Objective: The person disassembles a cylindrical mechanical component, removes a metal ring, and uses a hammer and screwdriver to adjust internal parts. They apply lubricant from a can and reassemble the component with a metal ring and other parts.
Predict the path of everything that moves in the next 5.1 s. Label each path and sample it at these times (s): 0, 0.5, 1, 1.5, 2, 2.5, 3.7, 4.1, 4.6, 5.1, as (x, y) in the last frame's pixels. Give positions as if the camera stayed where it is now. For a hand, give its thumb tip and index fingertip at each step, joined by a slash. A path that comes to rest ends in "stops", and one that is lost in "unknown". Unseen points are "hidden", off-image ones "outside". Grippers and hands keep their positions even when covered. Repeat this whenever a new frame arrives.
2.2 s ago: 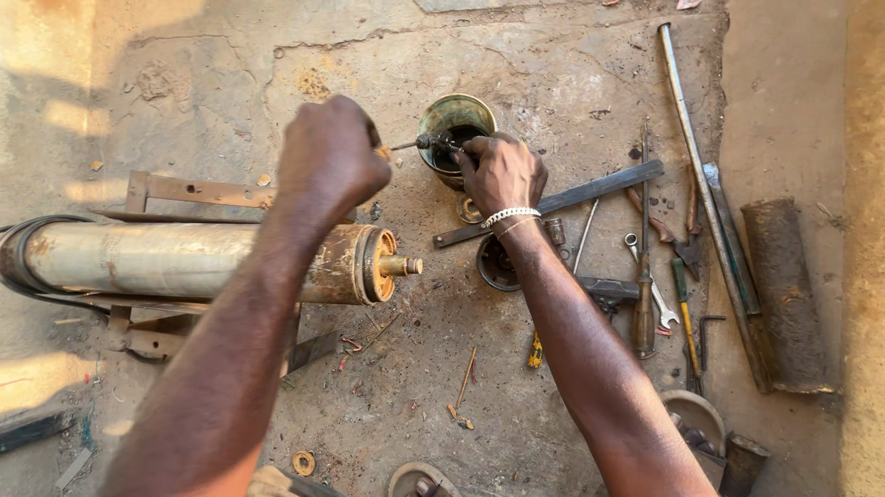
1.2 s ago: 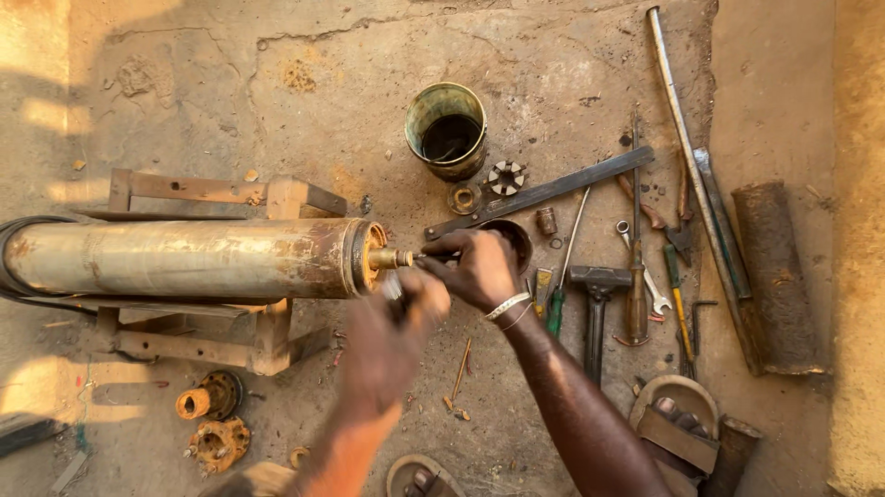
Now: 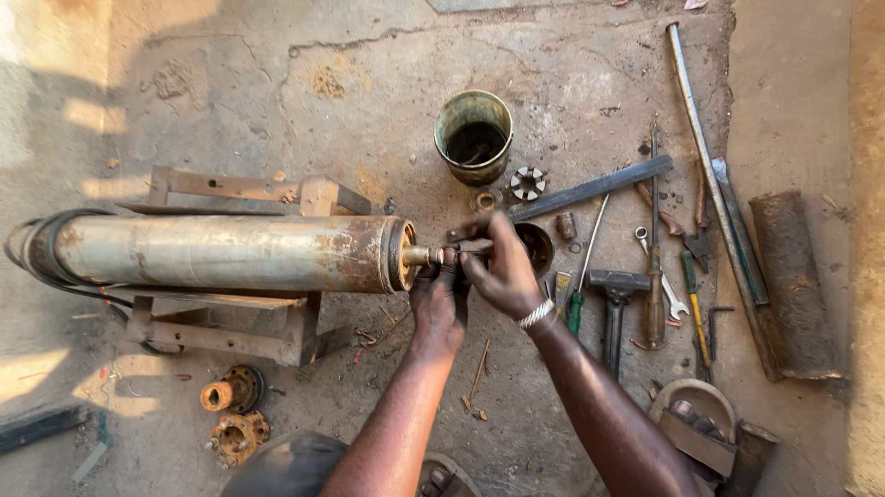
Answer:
left hand: (451, 254)/(455, 248) (451, 253)/(450, 252) (454, 251)/(456, 250) (454, 252)/(457, 252) (449, 245)/(459, 251) (450, 248)/(455, 248) (449, 251)/(454, 253) (459, 261)/(462, 268) (389, 265)/(359, 201) (386, 304)/(372, 197)
right hand: (471, 259)/(471, 221) (462, 257)/(472, 232) (480, 246)/(487, 283) (485, 211)/(480, 231) (471, 277)/(481, 243) (470, 249)/(483, 228) (471, 244)/(482, 252) (478, 241)/(479, 269) (450, 176)/(443, 163) (447, 180)/(428, 179)

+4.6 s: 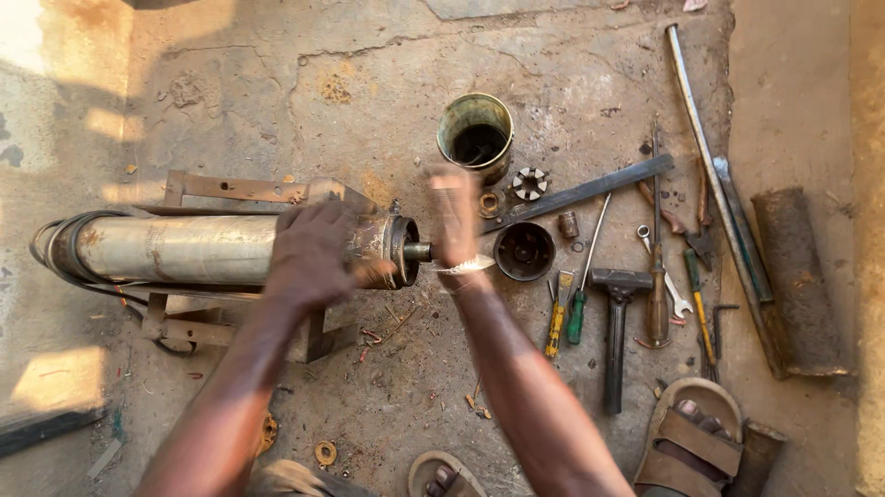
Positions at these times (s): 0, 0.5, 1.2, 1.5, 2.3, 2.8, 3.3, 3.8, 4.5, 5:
L-shaped hex key: hidden hidden hidden (455, 248) (434, 236) (434, 247) (435, 230) (435, 277) (440, 277) (438, 243)
left hand: (390, 266)/(361, 205) (386, 306)/(374, 201) (380, 311)/(375, 210) (384, 312)/(381, 204) (389, 308)/(383, 206) (389, 302)/(383, 203) (382, 300)/(388, 206) (391, 303)/(381, 203) stops
right hand: (449, 181)/(443, 168) (446, 185)/(428, 184) (474, 240)/(472, 265) (450, 254)/(449, 246) (428, 245)/(432, 245) (436, 248)/(433, 247) (428, 184)/(431, 189) (430, 304)/(430, 318) (437, 300)/(435, 319) (438, 197)/(443, 219)

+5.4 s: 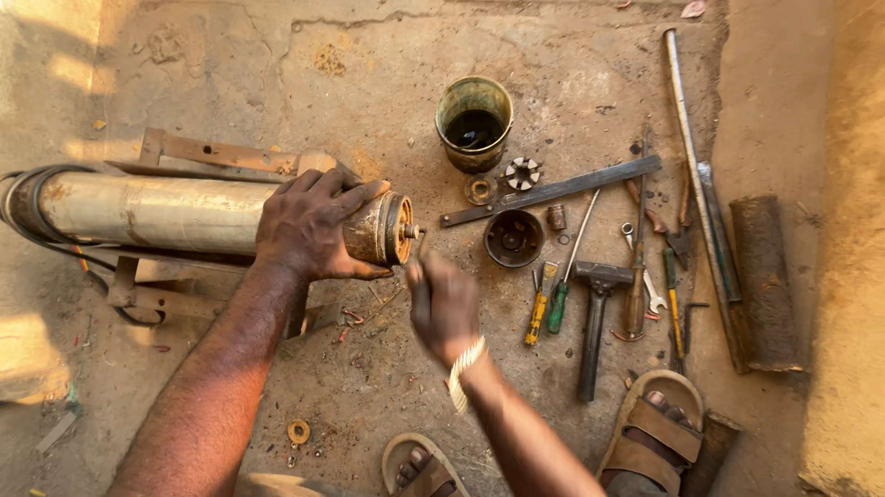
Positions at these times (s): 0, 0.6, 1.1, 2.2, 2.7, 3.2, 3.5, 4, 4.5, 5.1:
cylindrical steel pump motor: (207, 215) (207, 220) (203, 217) (200, 216) (200, 223) (209, 235) (209, 215) (207, 224) (200, 227) (190, 229)
L-shaped hex key: (422, 248) (425, 261) (426, 225) (418, 258) (422, 216) (426, 237) (427, 261) (425, 265) (419, 227) (424, 213)
left hand: (375, 288)/(381, 187) (381, 288)/(376, 186) (381, 289)/(382, 185) (381, 285)/(377, 182) (378, 292)/(383, 187) (376, 290)/(375, 192) (376, 288)/(379, 194) (376, 287)/(383, 196) (382, 282)/(381, 190) (357, 249)/(374, 186)
right hand: (413, 268)/(421, 283) (422, 292)/(419, 311) (427, 189)/(425, 209) (411, 297)/(410, 303) (412, 160)/(426, 173) (433, 217)/(422, 203) (425, 281)/(436, 267) (402, 299)/(417, 286) (413, 192)/(429, 209) (428, 172)/(421, 193)

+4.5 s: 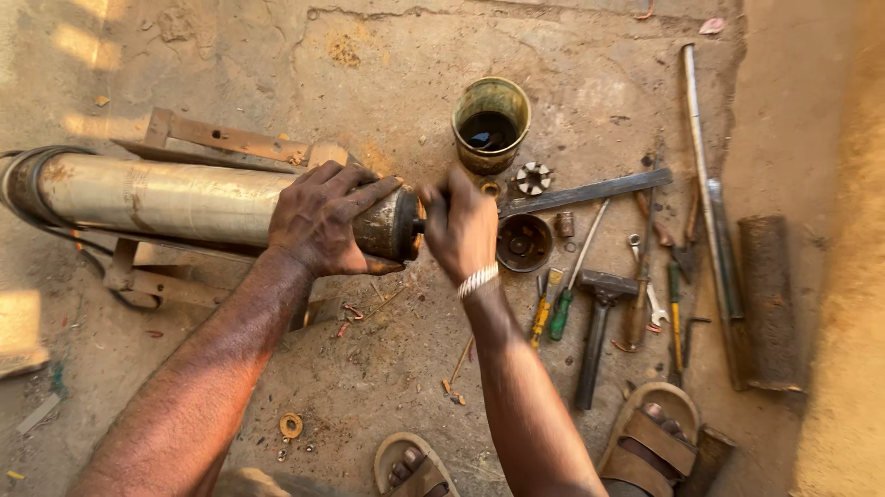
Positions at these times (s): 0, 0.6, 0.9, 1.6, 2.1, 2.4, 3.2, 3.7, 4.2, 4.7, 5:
cylindrical steel pump motor: (212, 203) (198, 205) (194, 210) (222, 195) (259, 190) (258, 182) (225, 206) (225, 192) stops
L-shaped hex key: (430, 221) (432, 208) (434, 201) (444, 227) (449, 230) (447, 235) (428, 305) (457, 234) (472, 182) (434, 234) (433, 237)
left hand: (389, 274)/(397, 181) (364, 239)/(388, 177) (379, 243)/(388, 180) (371, 202)/(398, 179) (381, 215)/(405, 178) (376, 224)/(400, 176) (372, 239)/(404, 188) (391, 263)/(402, 183) (392, 256)/(395, 181) (401, 258)/(395, 180) (399, 255)/(398, 181)
right hand: (427, 186)/(442, 204) (441, 168)/(431, 189) (425, 145)/(429, 160) (439, 209)/(440, 194) (434, 233)/(447, 206) (431, 226)/(444, 218) (423, 260)/(422, 269) (466, 231)/(466, 223) (478, 193)/(462, 180) (429, 243)/(430, 234) (429, 239)/(433, 234)

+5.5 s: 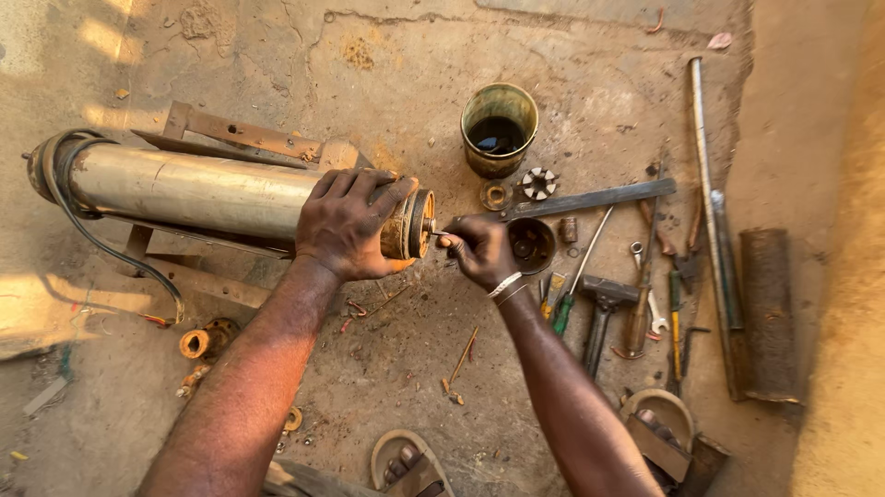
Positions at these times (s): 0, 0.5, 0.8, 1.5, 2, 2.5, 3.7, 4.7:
cylindrical steel pump motor: (232, 199) (216, 207) (196, 202) (229, 187) (227, 202) (218, 190) stops
L-shaped hex key: (440, 233) (437, 214) (436, 211) (434, 207) (458, 247) (452, 239) (458, 206) (458, 218)
left hand: (401, 260)/(408, 186) (407, 253)/(409, 172) (400, 261)/(417, 170) (396, 247)/(398, 157) (400, 236)/(429, 171) (404, 256)/(419, 172) (407, 246)/(424, 168) (414, 243)/(420, 166)
right hand: (440, 235)/(437, 241) (435, 196)/(447, 192) (460, 161)/(467, 162) (440, 153)/(449, 156) (453, 261)/(460, 258) (475, 253)/(481, 230) (458, 170)/(466, 155) (457, 213)/(461, 190)

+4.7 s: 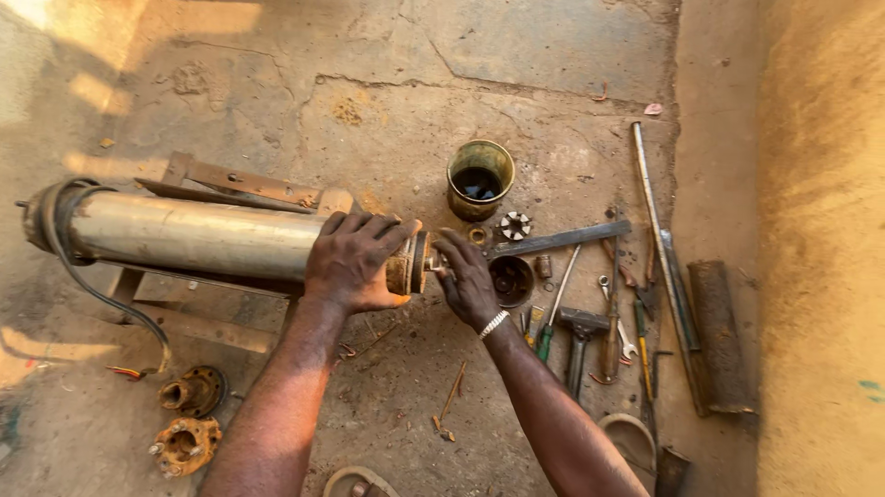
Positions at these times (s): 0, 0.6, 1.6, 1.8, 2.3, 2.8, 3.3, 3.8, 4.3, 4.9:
L-shaped hex key: (440, 266) (434, 298) (430, 305) (433, 300) (443, 249) (438, 267) (438, 279) (437, 288) (422, 314) hidden
round metal end cup: (510, 280) (510, 280) (510, 280) (510, 280) (510, 280) (510, 280) (510, 280) (510, 280) (510, 280) (496, 296)
left hand: (403, 288)/(413, 220) (398, 306)/(410, 224) (388, 267)/(414, 230) (395, 288)/(414, 229) (397, 285)/(411, 227) (396, 282)/(409, 230) (388, 242)/(405, 226) (411, 290)/(409, 232) (417, 308)/(399, 235) (414, 305)/(402, 233)
right hand: (439, 262)/(442, 242) (432, 323)/(444, 305) (420, 337)/(429, 302) (417, 326)/(435, 300) (437, 210)/(446, 221) (443, 281)/(434, 233) (443, 274)/(440, 256) (434, 290)/(434, 283) (433, 294)/(424, 320) (518, 283)/(534, 274)

